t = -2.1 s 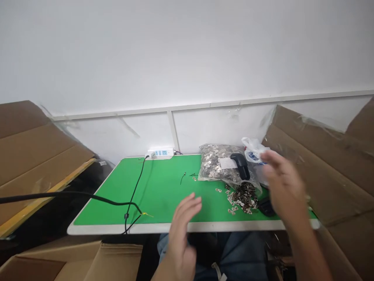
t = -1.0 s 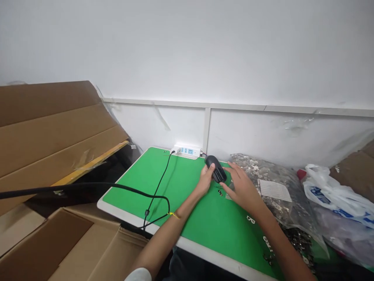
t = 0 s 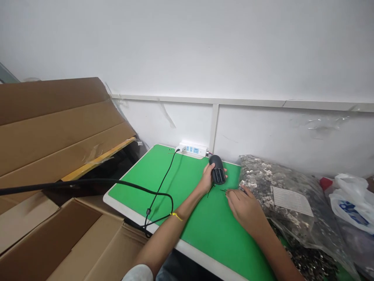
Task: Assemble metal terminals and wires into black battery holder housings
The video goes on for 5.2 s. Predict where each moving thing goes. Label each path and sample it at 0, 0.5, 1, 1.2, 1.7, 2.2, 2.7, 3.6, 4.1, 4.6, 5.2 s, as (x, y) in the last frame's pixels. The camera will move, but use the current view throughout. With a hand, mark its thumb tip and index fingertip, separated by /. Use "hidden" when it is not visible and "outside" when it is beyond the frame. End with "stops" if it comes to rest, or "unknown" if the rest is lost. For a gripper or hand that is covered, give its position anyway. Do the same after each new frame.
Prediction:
black battery holder housing: (217, 169) (216, 170) (223, 174) (224, 174) (226, 176) (222, 173) (225, 172) (223, 169) (223, 166) stops
red wire with metal terminal: (225, 190) (225, 186) (231, 184) (230, 184) (232, 182) (231, 175) (238, 175) (235, 177) (235, 177) (233, 178) hidden
left hand: (216, 162)/(217, 163) (216, 163)/(219, 164) (226, 167)/(225, 166) (228, 166)/(226, 166) (228, 167)/(228, 167) (222, 164)/(225, 165) (225, 168)/(226, 166) (226, 171)/(223, 163) (231, 178)/(228, 161) (235, 185)/(230, 159) (236, 188)/(229, 163)
right hand: (229, 195)/(226, 197) (229, 190)/(223, 186) (232, 185)/(234, 189) (231, 186)/(231, 188) (234, 185)/(231, 181) (232, 177)/(230, 177) (238, 176)/(238, 174) (236, 178)/(238, 178) (235, 179)/(235, 174) (233, 179)/(233, 174) (228, 179)/(240, 176)

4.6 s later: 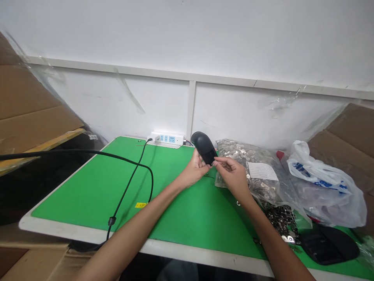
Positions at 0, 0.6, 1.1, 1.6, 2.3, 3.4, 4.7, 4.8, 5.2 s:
black battery holder housing: (204, 148) (205, 148) (203, 150) (204, 147) (206, 148) (207, 149) (223, 149) (218, 151) (200, 183)
red wire with metal terminal: (214, 162) hidden hidden hidden (213, 143) (216, 146) hidden hidden hidden
left hand: (218, 166)/(209, 143) (219, 170)/(209, 147) (220, 173)/(210, 149) (217, 166)/(209, 147) (214, 171)/(210, 155) (210, 170)/(208, 157) (211, 155)/(212, 152) (206, 151)/(207, 149) (211, 158)/(214, 156)
right hand: (214, 162)/(214, 159) (211, 162)/(220, 159) (210, 162)/(217, 157) (212, 162)/(212, 157) (213, 164)/(214, 162) (209, 167)/(211, 165) (213, 158)/(210, 158) (215, 165)/(211, 166) (233, 166)/(232, 157)

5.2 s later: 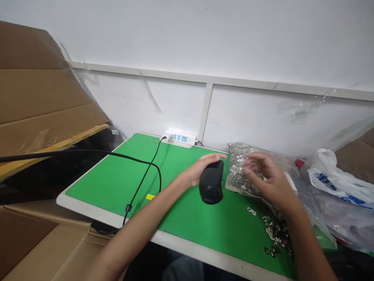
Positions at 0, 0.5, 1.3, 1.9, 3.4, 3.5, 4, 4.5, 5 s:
black battery holder housing: (212, 182) (211, 192) (210, 195) (213, 183) (214, 185) (215, 183) (219, 184) (209, 150) (238, 165)
left hand: (224, 158)/(227, 157) (224, 171)/(224, 172) (227, 172)/(227, 172) (220, 161)/(222, 172) (227, 162)/(223, 170) (225, 161)/(224, 169) (227, 162)/(222, 170) (198, 140)/(199, 140) (238, 181)/(227, 152)
right hand: (248, 168)/(247, 159) (224, 179)/(219, 174) (224, 178)/(220, 176) (230, 173)/(227, 175) (227, 175)/(224, 159) (234, 169)/(229, 159) (229, 163)/(227, 163) (233, 160)/(234, 159) (255, 153)/(239, 159)

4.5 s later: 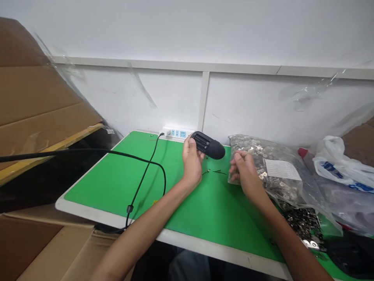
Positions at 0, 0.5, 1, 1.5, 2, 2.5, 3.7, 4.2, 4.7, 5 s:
black battery holder housing: (208, 145) (239, 158) (238, 162) (232, 159) (236, 161) (256, 189) (256, 193) (267, 190) (246, 168) (237, 161)
red wire with metal terminal: hidden hidden hidden (243, 156) (253, 163) hidden hidden hidden hidden (237, 157)
left hand: (196, 136)/(197, 135) (240, 176)/(227, 146) (241, 171)/(227, 150) (228, 157)/(216, 152) (229, 165)/(221, 153) (240, 184)/(250, 166) (245, 192)/(252, 174) (248, 194)/(252, 165) (241, 178)/(240, 159) (223, 154)/(226, 155)
right hand: (234, 154)/(234, 153) (257, 145)/(240, 152) (252, 149)/(230, 170) (261, 153)/(234, 156) (266, 150)/(231, 158) (254, 165)/(232, 160) (250, 168)/(224, 163) (279, 172)/(261, 150) (267, 147)/(245, 149) (262, 149)/(240, 151)

